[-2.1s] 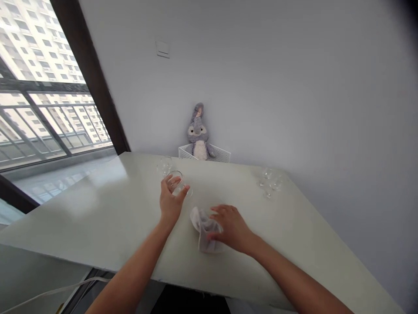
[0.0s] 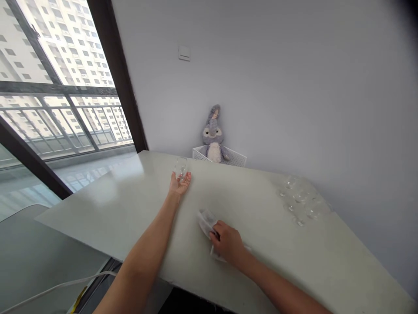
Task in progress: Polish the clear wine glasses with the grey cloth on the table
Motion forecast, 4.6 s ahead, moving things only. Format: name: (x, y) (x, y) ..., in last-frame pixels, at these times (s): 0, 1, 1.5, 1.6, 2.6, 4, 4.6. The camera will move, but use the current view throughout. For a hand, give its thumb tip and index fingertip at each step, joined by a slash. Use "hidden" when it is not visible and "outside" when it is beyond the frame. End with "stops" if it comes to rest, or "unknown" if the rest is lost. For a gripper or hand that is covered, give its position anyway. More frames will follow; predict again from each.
grey cloth: (210, 229) (222, 221) (227, 217) (226, 218) (227, 217) (227, 224) (228, 220)
clear wine glass: (181, 173) (216, 205) (218, 208) stops
left hand: (174, 173)/(182, 174) (221, 210)/(221, 198) (224, 212)/(224, 204) (224, 212)/(224, 204) (222, 216)/(224, 202) (226, 215)/(226, 201) (226, 216)/(225, 200)
right hand: (213, 231)/(216, 238) (225, 223)/(221, 209) (225, 223)/(220, 216) (224, 224)/(220, 216) (226, 220)/(224, 211) (240, 218)/(228, 209) (238, 220)/(228, 208)

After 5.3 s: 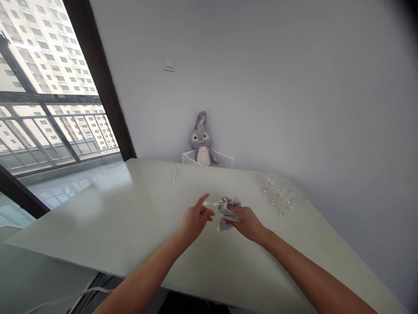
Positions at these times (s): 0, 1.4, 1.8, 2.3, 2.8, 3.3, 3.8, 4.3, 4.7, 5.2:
grey cloth: (228, 214) (239, 241) (233, 243) (254, 221) (222, 210) (219, 215) (214, 228) (214, 223) (214, 223) (208, 224)
clear wine glass: (219, 206) (234, 228) (233, 231) (223, 217) (228, 207) (211, 209) (203, 193) (299, 216) (301, 221) (302, 217)
left hand: (212, 212)/(211, 197) (225, 236)/(222, 238) (225, 237)/(223, 228) (218, 227)/(213, 236) (219, 221)/(221, 214) (216, 213)/(210, 198) (213, 195)/(199, 180) (236, 252)/(232, 231) (213, 248)/(214, 242) (163, 177)/(164, 179)
right hand: (227, 219)/(225, 220) (239, 250)/(234, 248) (236, 248)/(231, 241) (247, 241)/(241, 221) (238, 206)/(227, 202) (213, 224)/(214, 209) (219, 230)/(225, 212) (287, 224)/(289, 234) (291, 224)/(294, 231) (216, 242)/(216, 232)

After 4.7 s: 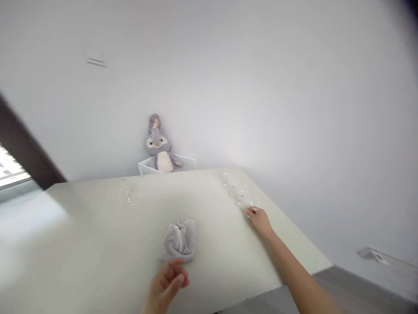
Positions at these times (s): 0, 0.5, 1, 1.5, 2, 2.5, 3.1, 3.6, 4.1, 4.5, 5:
grey cloth: (178, 241) (172, 243) (185, 222) (171, 213) (182, 218) (187, 216) (192, 221) (203, 250) (218, 219) (184, 218) (177, 229)
clear wine glass: (126, 194) (121, 194) (131, 191) (172, 207) (176, 206) (179, 207) (189, 212) (196, 239) (175, 240) (180, 231) (182, 218)
left hand: (180, 269)/(182, 260) (110, 201)/(112, 203) (121, 188)/(133, 187) (174, 206)/(172, 199) (179, 213)/(180, 202) (181, 212)/(182, 202) (187, 215)/(186, 221) (190, 247)/(192, 247) (171, 247)/(180, 251) (179, 248)/(180, 251) (178, 236)/(179, 224)
right hand: (247, 210)/(249, 214) (185, 257)/(183, 246) (192, 216)/(191, 220) (173, 220)/(168, 213) (186, 214)/(183, 216) (192, 201)/(191, 205) (197, 217)/(194, 218) (204, 250)/(202, 256) (218, 240)/(215, 242) (184, 224)/(178, 227) (186, 232)/(181, 225)

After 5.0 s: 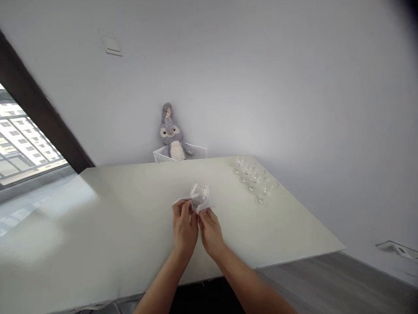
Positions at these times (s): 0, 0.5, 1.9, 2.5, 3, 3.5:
grey cloth: (195, 205) (198, 204) (191, 207) (189, 211) (189, 211) (204, 216)
clear wine glass: (199, 195) (183, 198) (278, 202) stops
left hand: (195, 211)/(195, 202) (192, 201)/(178, 187) (201, 223)/(196, 206) (179, 223)/(179, 214) (182, 218)/(178, 204) (183, 188)/(185, 175)
right hand: (202, 207)/(197, 202) (195, 209)/(190, 206) (268, 210)/(268, 215) (271, 215)/(274, 217) (200, 218)/(197, 203) (215, 211)/(211, 204)

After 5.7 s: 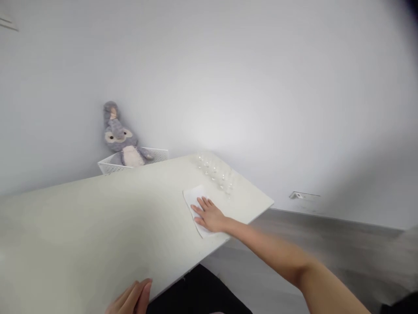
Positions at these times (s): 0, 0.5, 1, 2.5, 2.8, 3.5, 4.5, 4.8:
grey cloth: (201, 209) (139, 252) (132, 257) (93, 269) (100, 269) stops
clear wine glass: (223, 177) (223, 177) (223, 177) (223, 177) (224, 179) (163, 186) (99, 195) (101, 194)
clear wine glass: (231, 185) (231, 185) (235, 189) (105, 197) (105, 197) (105, 197) (107, 185) (107, 185)
right hand: (196, 219)/(193, 206) (142, 264)/(138, 239) (235, 197)/(239, 188) (184, 206)/(180, 204) (227, 188)/(228, 181) (159, 196)/(158, 194) (183, 196)/(181, 195) (218, 179)/(221, 175)

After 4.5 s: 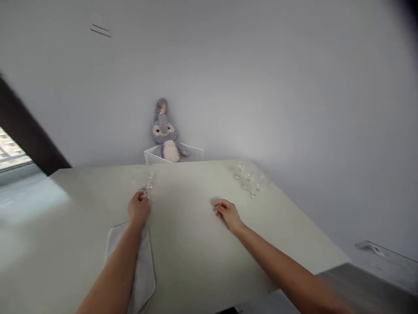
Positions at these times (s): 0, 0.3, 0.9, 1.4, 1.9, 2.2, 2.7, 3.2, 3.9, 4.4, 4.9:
grey cloth: (133, 264) (133, 264) (146, 287) (200, 271) (198, 262) (205, 241) stops
clear wine glass: (257, 185) (258, 186) (252, 189) (159, 199) (139, 201) stops
clear wine glass: (248, 177) (248, 177) (248, 177) (248, 177) (248, 177) (248, 177) (246, 180) (151, 221) (137, 218) stops
clear wine glass: (240, 169) (240, 169) (240, 169) (240, 169) (240, 169) (240, 169) (240, 169) (240, 169) (240, 169) (241, 171) (176, 212)
left hand: (145, 198)/(146, 194) (136, 200)/(136, 192) (160, 265)/(162, 243) (211, 246)/(209, 226) (209, 243)/(208, 224) (209, 242)/(210, 226) (205, 224)/(207, 217) (134, 244)/(132, 237) (131, 245)/(128, 236) (139, 268)/(136, 263) (135, 273)/(135, 265)
right hand: (218, 208)/(215, 206) (262, 200)/(265, 194) (247, 197)/(249, 195) (156, 211)/(157, 208) (142, 213)/(143, 206) (213, 195)/(213, 191) (242, 180)/(244, 179) (147, 236)/(146, 231) (171, 215)/(167, 207) (236, 172)/(239, 170) (165, 224)/(165, 222)

